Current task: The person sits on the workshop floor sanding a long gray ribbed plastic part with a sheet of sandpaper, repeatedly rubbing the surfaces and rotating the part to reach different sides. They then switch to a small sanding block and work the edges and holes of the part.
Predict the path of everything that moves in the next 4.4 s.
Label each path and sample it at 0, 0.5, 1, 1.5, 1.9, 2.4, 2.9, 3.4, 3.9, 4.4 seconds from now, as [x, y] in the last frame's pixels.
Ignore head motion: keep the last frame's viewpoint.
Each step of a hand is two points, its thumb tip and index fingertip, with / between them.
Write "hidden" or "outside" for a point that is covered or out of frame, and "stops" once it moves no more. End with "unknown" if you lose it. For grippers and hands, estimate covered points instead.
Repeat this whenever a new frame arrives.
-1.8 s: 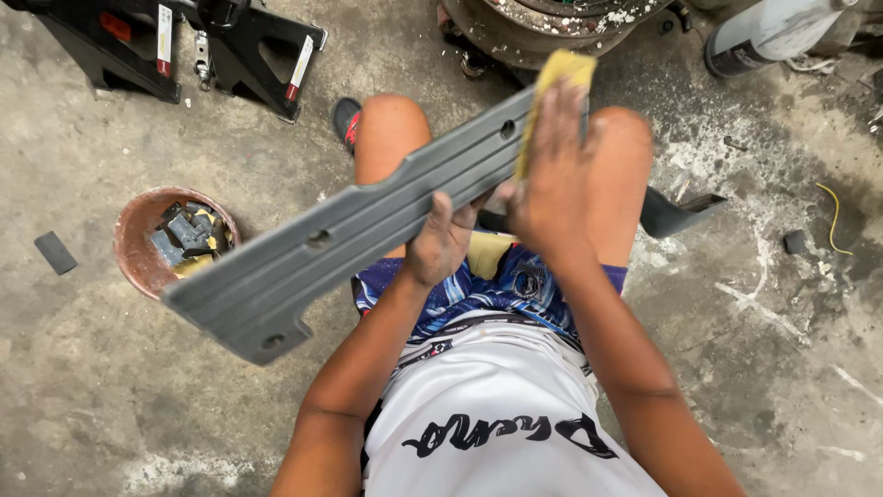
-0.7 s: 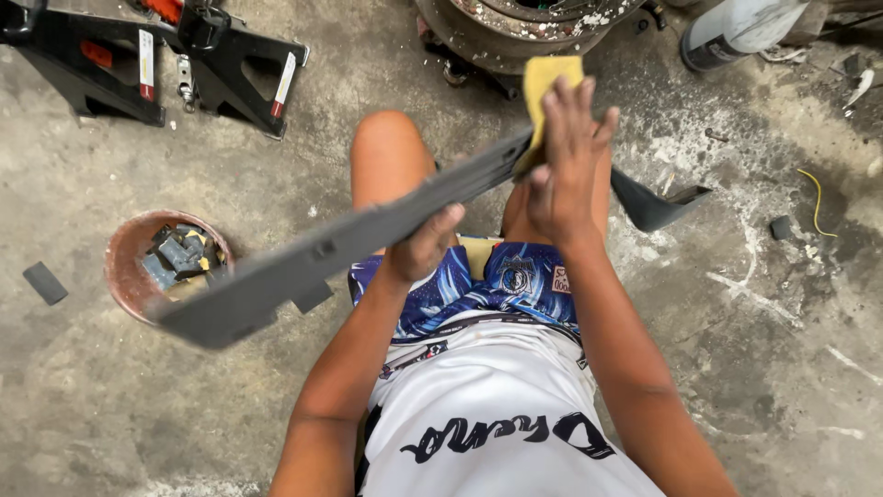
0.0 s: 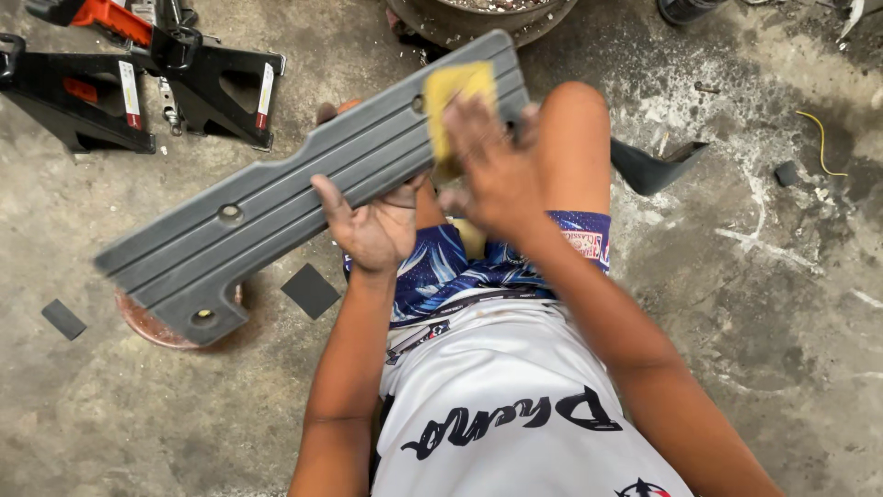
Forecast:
long gray ribbed plastic cover: [324, 179] [337, 181] [365, 180] [343, 186] [356, 184] [359, 179] [345, 172] [349, 180] [340, 186] [335, 179]
yellow-backed sandpaper sheet: [458, 110] [496, 101] [428, 151] [485, 119] [485, 121] [469, 112] [452, 165] [558, 121] [555, 142] [522, 150]
left hand: [315, 178]/[334, 122] [331, 179]/[358, 119] [354, 191]/[385, 118] [328, 222]/[363, 120] [334, 222]/[377, 123] [321, 201]/[375, 113] [304, 209]/[364, 112] [283, 207]/[359, 117] [282, 211]/[360, 119] [285, 196]/[345, 115]
right hand: [434, 193]/[452, 113] [452, 197]/[476, 103] [441, 231]/[446, 132] [449, 192]/[476, 101] [462, 194]/[479, 107] [469, 200]/[483, 106] [449, 231]/[460, 135] [539, 161]/[577, 84] [549, 193]/[554, 151] [539, 200]/[517, 163]

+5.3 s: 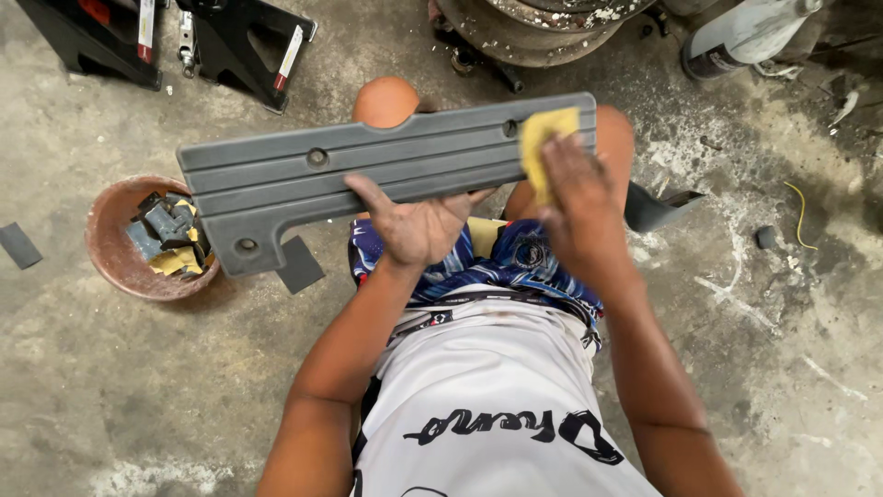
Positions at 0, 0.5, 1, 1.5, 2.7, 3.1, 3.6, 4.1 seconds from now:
long gray ribbed plastic cover: [403, 162] [399, 178] [427, 170] [429, 155] [497, 140] [521, 123] [505, 133] [498, 144]
yellow-backed sandpaper sheet: [548, 149] [563, 118] [473, 178] [462, 170] [431, 39] [501, 134] [507, 111] outside
left hand: [360, 190]/[445, 134] [334, 198]/[428, 130] [367, 185]/[456, 145] [441, 172]/[476, 152] [508, 97]/outside [550, 194]/[523, 96] [547, 202]/[534, 98] [403, 49]/outside
right hand: [530, 204]/[532, 135] [498, 196]/[566, 124] [464, 253]/[492, 157] [475, 230]/[470, 167] [573, 271]/[527, 233] [568, 266]/[540, 220] [580, 275]/[552, 225] [606, 290]/[575, 243]

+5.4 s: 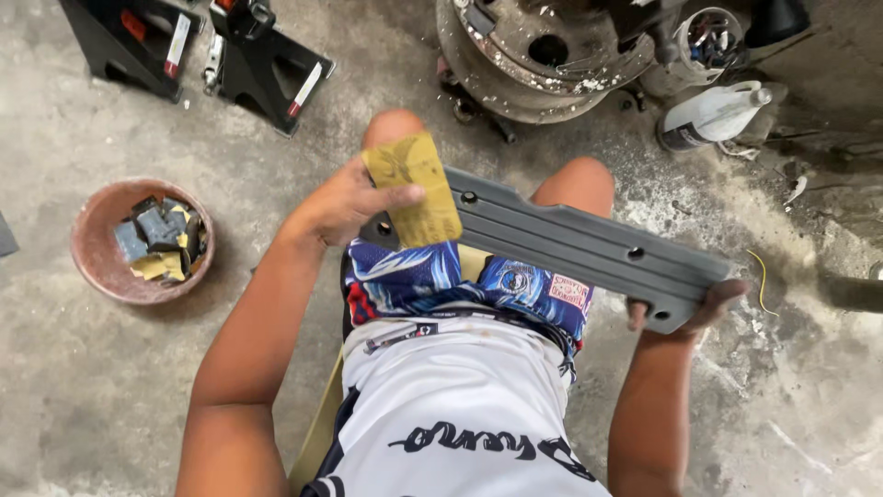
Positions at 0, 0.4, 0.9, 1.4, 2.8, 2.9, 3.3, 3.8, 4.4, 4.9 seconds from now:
long gray ribbed plastic cover: [545, 237] [556, 210] [590, 201] [563, 200] [498, 164] [506, 146] [524, 88] [573, 123] [571, 115] [577, 123]
yellow-backed sandpaper sheet: [413, 191] [442, 225] [484, 209] [588, 200] [507, 169] [504, 162] [580, 118] [660, 195] [601, 212] [597, 200]
left hand: [418, 193]/[426, 155] [443, 227]/[456, 219] [457, 220]/[466, 201] [437, 205]/[457, 209] [464, 188]/[483, 165] [465, 183]/[479, 153] [440, 162]/[448, 126] [384, 173]/[415, 171] [382, 168]/[412, 171] [404, 172]/[432, 170]
right hand: [753, 283]/[700, 243] [737, 210]/[760, 191] [494, 228]/[486, 203] [609, 197]/[604, 176] [540, 181]/[517, 159] [530, 179]/[512, 150] [580, 102]/[586, 85] [672, 189]/[657, 190] [602, 215]/[613, 200] [634, 197]/[613, 154]

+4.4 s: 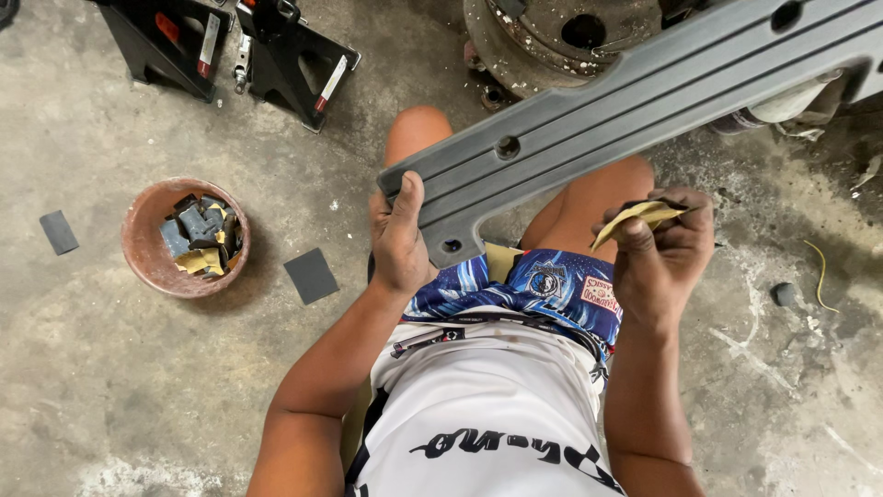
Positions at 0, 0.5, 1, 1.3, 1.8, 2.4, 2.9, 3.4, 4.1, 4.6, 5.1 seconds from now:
long gray ribbed plastic cover: [607, 117] [614, 125] [623, 128] [603, 120] [474, 37] [626, 110] [567, 124] [486, 124] [523, 121] [549, 131] [555, 115]
yellow-backed sandpaper sheet: [639, 218] [635, 208] [641, 225] [612, 222] [672, 140] [588, 84] [625, 101] [657, 121] [703, 162] [652, 188] [624, 196]
left hand: [405, 179]/[436, 178] [427, 181]/[457, 176] [471, 201]/[486, 193] [485, 208]/[480, 172] [476, 199]/[476, 161] [513, 240]/[551, 226] [523, 247]/[560, 232] [471, 175]/[475, 156] [422, 199]/[420, 157] [432, 215]/[430, 163] [426, 194]/[436, 141]
right hand: [640, 222]/[652, 205] [677, 206]/[654, 156] [677, 237]/[638, 163] [624, 215]/[631, 176] [683, 151]/[692, 133] [630, 108]/[604, 86] [621, 105]/[598, 87] [671, 114]/[659, 106] [728, 143]/[734, 115] [677, 175]/[682, 132] [653, 200]/[657, 176]

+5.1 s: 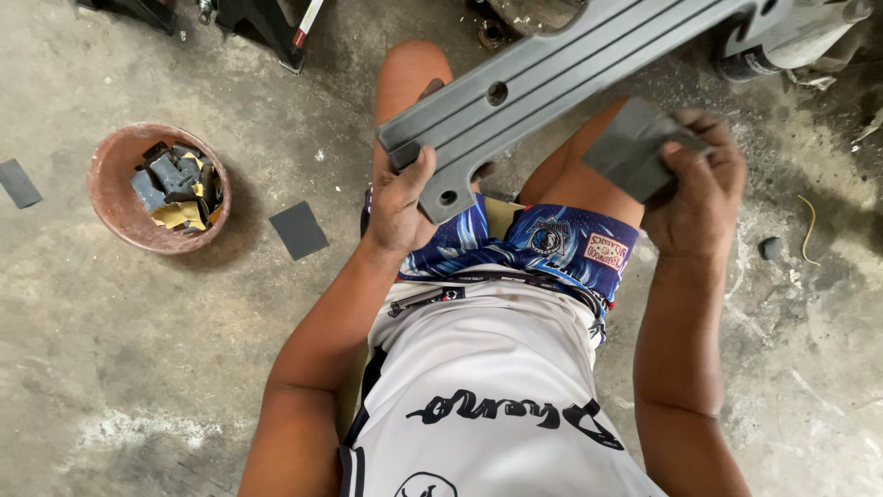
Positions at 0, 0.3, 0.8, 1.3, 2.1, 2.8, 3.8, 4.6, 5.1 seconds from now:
long gray ribbed plastic cover: [579, 58] [598, 77] [578, 85] [573, 103] [555, 95] [584, 80] [569, 90] [627, 94] [656, 97]
yellow-backed sandpaper sheet: [640, 152] [841, 60] [476, 128] [518, 101] [622, 33] [502, 94] [607, 29] [598, 82] [560, 127]
left hand: [429, 150]/[438, 86] [441, 158]/[471, 114] [441, 158]/[482, 140] [419, 173]/[457, 152] [410, 182]/[450, 151] [427, 154]/[462, 136] [464, 180]/[477, 136] [504, 193]/[518, 141] [509, 193]/[526, 163]
right hand: [671, 158]/[679, 130] [839, 67]/outside [474, 247]/[475, 150] [488, 213]/[507, 129] [543, 116]/[594, 44] [471, 196]/[485, 109] [548, 130]/[581, 45] [542, 168]/[565, 84] [523, 200]/[537, 143]

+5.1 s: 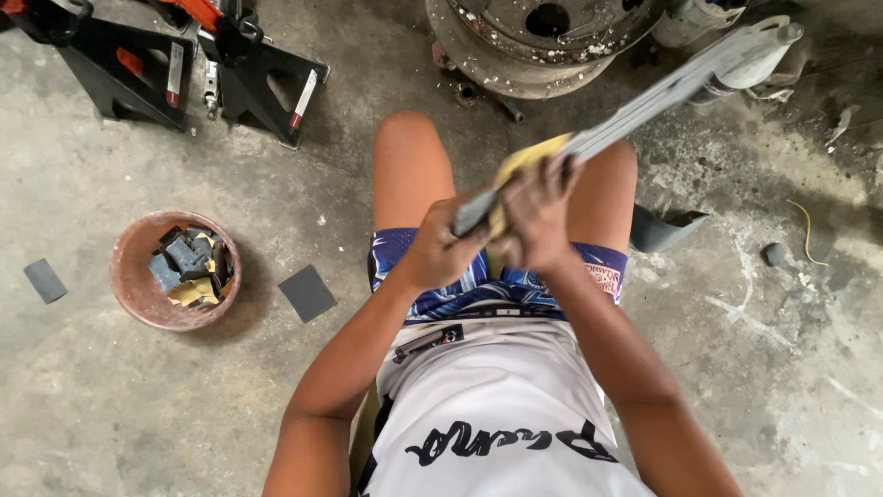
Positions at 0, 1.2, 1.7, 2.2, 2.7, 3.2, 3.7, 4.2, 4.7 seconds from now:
long gray ribbed plastic cover: [607, 133] [568, 143] [565, 167] [588, 144] [571, 172] [572, 195] [587, 146] [579, 115] [550, 134]
yellow-backed sandpaper sheet: [527, 168] [815, 63] [617, 148] [692, 124] [638, 180] [624, 162] [570, 195] [579, 168] [566, 155]
left hand: [492, 231]/[504, 203] [374, 201]/[408, 185] [596, 192]/[618, 118] [561, 174]/[596, 121] [556, 239]/[574, 146] [522, 258]/[587, 163] [527, 186]/[574, 142] [549, 161]/[565, 105] [497, 146]/[558, 114]
right hand: [505, 237]/[509, 184] [793, 66]/[868, 15] [649, 152]/[674, 143] [699, 155]/[737, 114] [694, 178]/[654, 140] [597, 216]/[631, 157] [548, 234]/[546, 209] [553, 216]/[575, 165] [571, 225]/[569, 173]

